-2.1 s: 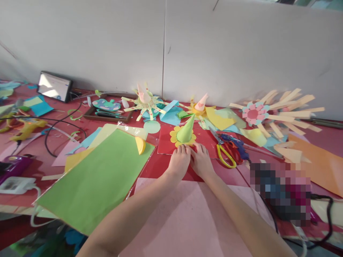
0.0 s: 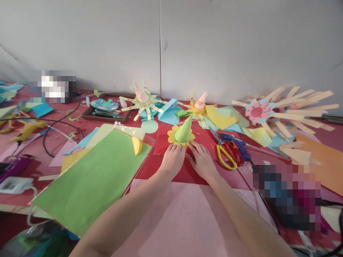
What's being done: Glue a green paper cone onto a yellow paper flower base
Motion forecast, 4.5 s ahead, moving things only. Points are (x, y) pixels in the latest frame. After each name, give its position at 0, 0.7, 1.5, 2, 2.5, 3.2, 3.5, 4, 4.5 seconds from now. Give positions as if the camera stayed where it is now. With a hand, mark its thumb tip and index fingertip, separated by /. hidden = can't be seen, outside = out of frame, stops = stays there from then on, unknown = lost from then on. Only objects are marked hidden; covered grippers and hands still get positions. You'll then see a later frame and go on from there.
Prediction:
blue hot glue gun: (236, 143) (236, 143) (239, 140) (237, 139) (236, 138) (219, 138) stops
left hand: (180, 152)/(183, 152) (183, 127)/(181, 118) (190, 109)/(194, 108) (179, 120)/(177, 112) (181, 153)/(178, 147) (178, 149)/(177, 150) (175, 149)/(177, 149) (177, 144)/(175, 146) (176, 148)/(176, 145)
right hand: (187, 153)/(186, 144) (236, 138)/(233, 141) (236, 141)/(241, 143) (230, 143)/(243, 143) (231, 143)/(240, 142) (214, 145)/(223, 144) stops

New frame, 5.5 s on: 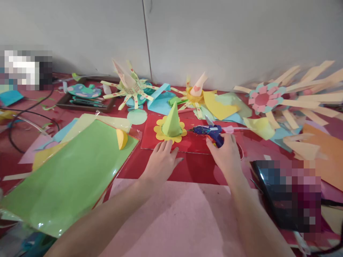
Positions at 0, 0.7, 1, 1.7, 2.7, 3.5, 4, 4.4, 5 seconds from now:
blue hot glue gun: (212, 132) (211, 132) (211, 133) (196, 135) (197, 134) (202, 133) (204, 132) (206, 132) (231, 128)
left hand: (181, 156)/(176, 147) (173, 150)/(170, 140) (161, 140)/(168, 138) (165, 136)/(167, 135) (165, 137)/(168, 136) (165, 137)/(167, 135) (165, 137)/(167, 135) (165, 135)/(167, 136) (168, 139)/(170, 139)
right hand: (208, 139)/(216, 137) (207, 139)/(216, 138) (206, 139)/(215, 138) (195, 141)/(202, 138) (197, 141)/(202, 138) (201, 139)/(208, 138) (203, 140)/(209, 137) (202, 141)/(212, 137) (225, 135)/(235, 135)

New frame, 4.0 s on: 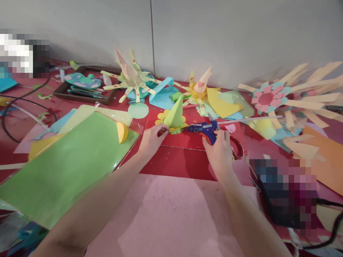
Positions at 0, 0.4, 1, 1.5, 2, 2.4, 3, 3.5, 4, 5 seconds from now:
blue hot glue gun: (206, 128) (209, 129) (233, 126) (231, 130) stops
left hand: (166, 132)/(169, 131) (167, 131)/(169, 131) (169, 134)/(172, 135) (174, 143)/(176, 138) (172, 143)/(177, 138) (172, 143)/(177, 139) (174, 143)/(178, 138) (174, 144)/(177, 139) (175, 145)/(175, 136) (175, 142)/(173, 135)
right hand: (204, 137)/(211, 134) (203, 138)/(214, 134) (226, 133)/(237, 133) (195, 134)/(196, 125) (182, 141)/(179, 133) stops

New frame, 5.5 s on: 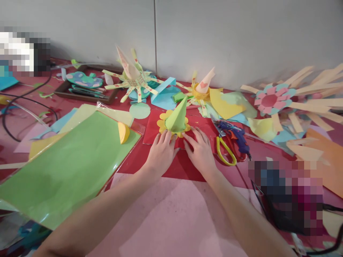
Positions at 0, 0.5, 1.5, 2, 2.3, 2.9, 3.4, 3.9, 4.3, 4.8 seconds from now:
green paper cone on yellow flower base: (175, 120) (175, 120) (175, 120) (175, 120) (175, 120) (175, 120) (177, 121) (176, 121) (180, 114) (179, 122)
left hand: (177, 147)/(175, 135) (177, 147)/(175, 135) (176, 144)/(177, 136) (176, 145)/(175, 136) (176, 146)/(175, 136) (175, 141)/(176, 138) (166, 127)/(169, 127) (181, 100)/(182, 96) (185, 88)/(186, 86) (180, 117)/(180, 111)
right hand: (186, 141)/(182, 133) (186, 142)/(182, 134) (186, 142)/(182, 134) (186, 143)/(182, 135) (186, 143)/(182, 135) (191, 139)/(188, 131) (233, 129)/(228, 131) (242, 134)/(247, 135) (243, 133)/(248, 136) (245, 135)/(252, 138)

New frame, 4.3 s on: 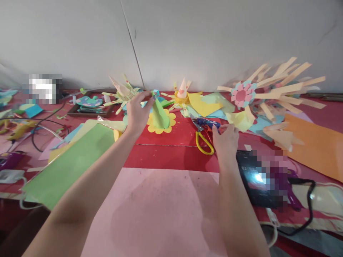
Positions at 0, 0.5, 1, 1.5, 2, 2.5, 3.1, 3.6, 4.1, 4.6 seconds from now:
blue hot glue gun: (210, 124) (210, 124) (209, 125) (209, 126) (212, 122) (195, 129) (186, 130) stops
left hand: (154, 97)/(155, 96) (154, 119)/(154, 114) (167, 139)/(163, 137) (161, 133)/(163, 136) stops
right hand: (214, 126)/(220, 128) (216, 128)/(222, 130) (212, 129)/(220, 131) (205, 130)/(216, 130) (209, 128)/(218, 129) (193, 136)/(202, 133) (185, 139)/(193, 135) stops

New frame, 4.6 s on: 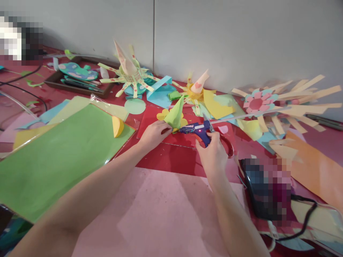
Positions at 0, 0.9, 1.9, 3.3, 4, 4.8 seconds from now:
blue hot glue gun: (199, 130) (212, 127) (231, 129) (231, 133) stops
left hand: (170, 129)/(171, 131) (170, 130)/(172, 131) (169, 132)/(171, 133) (166, 145)/(171, 140) stops
right hand: (197, 140)/(205, 136) (205, 138)/(218, 135) (231, 133)/(240, 136) (180, 143)/(177, 134) (179, 142)/(175, 135) (178, 141)/(174, 133)

